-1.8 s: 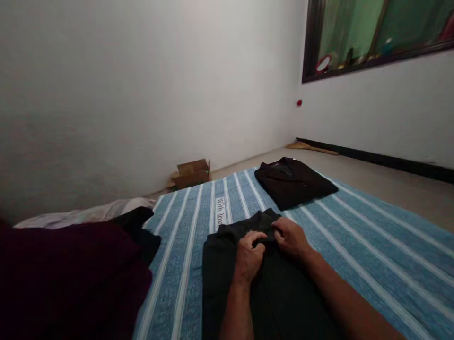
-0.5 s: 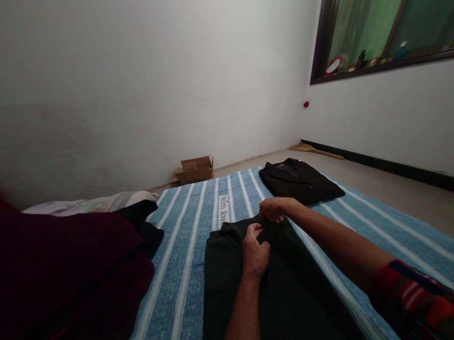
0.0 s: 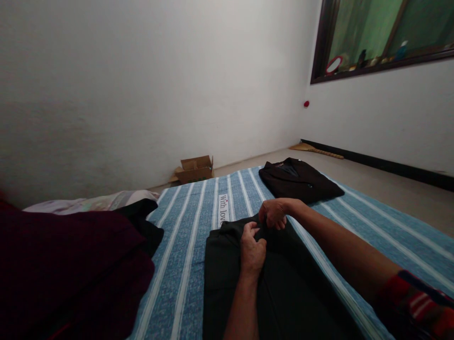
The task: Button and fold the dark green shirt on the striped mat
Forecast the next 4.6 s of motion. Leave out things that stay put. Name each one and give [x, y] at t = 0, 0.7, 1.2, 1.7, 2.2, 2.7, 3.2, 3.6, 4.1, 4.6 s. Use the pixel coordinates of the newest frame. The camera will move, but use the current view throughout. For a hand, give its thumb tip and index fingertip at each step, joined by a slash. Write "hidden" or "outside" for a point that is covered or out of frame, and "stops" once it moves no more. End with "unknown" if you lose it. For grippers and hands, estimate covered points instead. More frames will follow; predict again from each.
dark green shirt: [275, 281] [271, 287] [269, 287] [267, 284] [267, 284] [267, 286] stops
left hand: [262, 242]/[257, 223] [264, 242]/[252, 220] [265, 242]/[252, 217] [239, 234]/[230, 221] [221, 241]/[217, 232] [225, 232]/[227, 236] unknown
right hand: [268, 231]/[263, 228] [261, 236]/[261, 234] [249, 211]/[249, 219] [246, 216]/[245, 223] [237, 236]/[238, 227] [242, 236]/[240, 229] [234, 247]/[243, 245] [236, 244]/[243, 240] [242, 257]/[245, 247] [245, 259]/[249, 248]

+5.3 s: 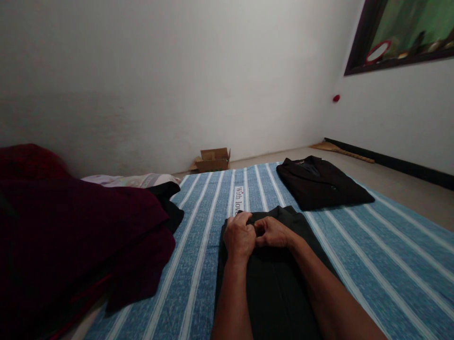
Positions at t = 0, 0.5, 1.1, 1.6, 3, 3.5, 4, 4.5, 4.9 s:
left hand: [245, 228]/[252, 215] [235, 225]/[240, 215] [238, 225]/[249, 218] [240, 230]/[248, 229] [241, 231]/[249, 230] [245, 234]/[249, 234] stops
right hand: [256, 244]/[262, 239] [252, 246]/[259, 240] [247, 236]/[254, 239] [251, 241]/[255, 238] [252, 239]/[257, 241] stops

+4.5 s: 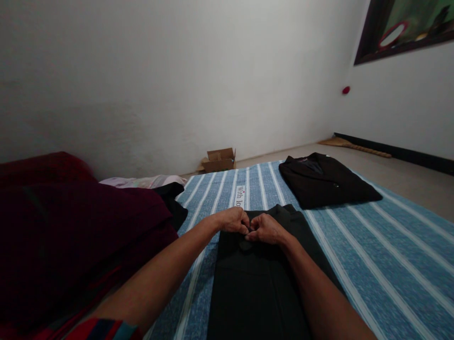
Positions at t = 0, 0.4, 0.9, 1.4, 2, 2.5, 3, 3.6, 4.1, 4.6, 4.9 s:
left hand: [244, 234]/[247, 234] [243, 233]/[245, 235] [244, 233]/[246, 235] [243, 232]/[242, 236] [243, 234]/[249, 237] [239, 234]/[250, 233] [243, 233]/[247, 237] [242, 233]/[247, 231] [233, 234]/[229, 234] [240, 232]/[238, 229] [239, 231]/[238, 227]

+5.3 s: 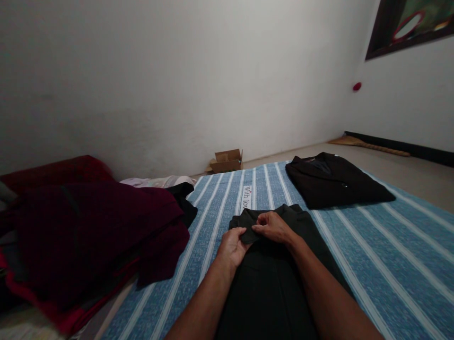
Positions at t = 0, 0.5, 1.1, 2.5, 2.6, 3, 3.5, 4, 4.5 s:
left hand: [247, 230]/[246, 222] [250, 233]/[248, 225] [255, 241]/[252, 230] [248, 222]/[245, 220] [248, 222]/[246, 220] [255, 222]/[250, 220] stops

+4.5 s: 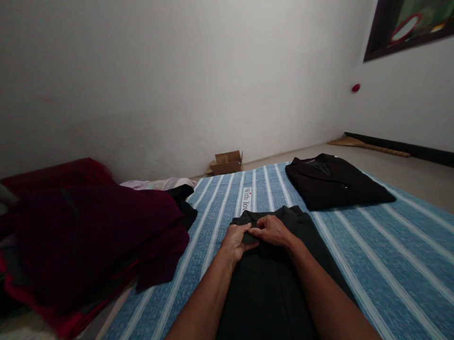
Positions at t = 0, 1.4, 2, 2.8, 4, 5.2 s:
left hand: [252, 225]/[250, 225] [254, 237]/[248, 241] [252, 230]/[257, 232] [250, 225]/[255, 228] [247, 228]/[254, 216] [257, 247]/[242, 225]
right hand: [251, 230]/[261, 237] [254, 230]/[259, 236] [255, 234]/[258, 237] [260, 245]/[269, 238] [263, 247]/[269, 241] [259, 240]/[265, 238]

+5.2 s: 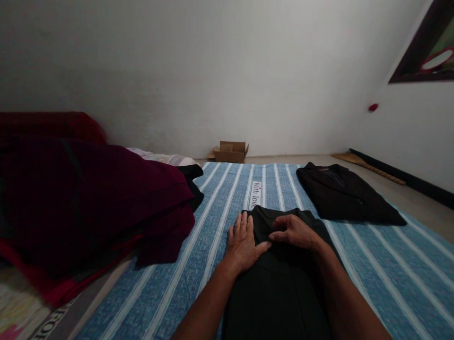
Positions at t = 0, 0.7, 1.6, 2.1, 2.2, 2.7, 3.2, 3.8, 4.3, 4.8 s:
dark green shirt: [284, 279] [286, 280] [291, 278] [284, 269] [283, 266] [282, 262] stops
left hand: [267, 242]/[251, 217] [266, 238]/[256, 215] [277, 220]/[279, 215] [294, 234]/[287, 225] [292, 235]/[287, 226] [291, 237]/[287, 231] stops
right hand: [273, 236]/[278, 235] [308, 232]/[301, 227] [302, 240]/[305, 244] [302, 242]/[306, 246] [306, 235]/[307, 239] [302, 211]/[289, 215] [300, 213]/[295, 217] [303, 218]/[295, 219] [304, 222]/[294, 220] [304, 226]/[294, 222]

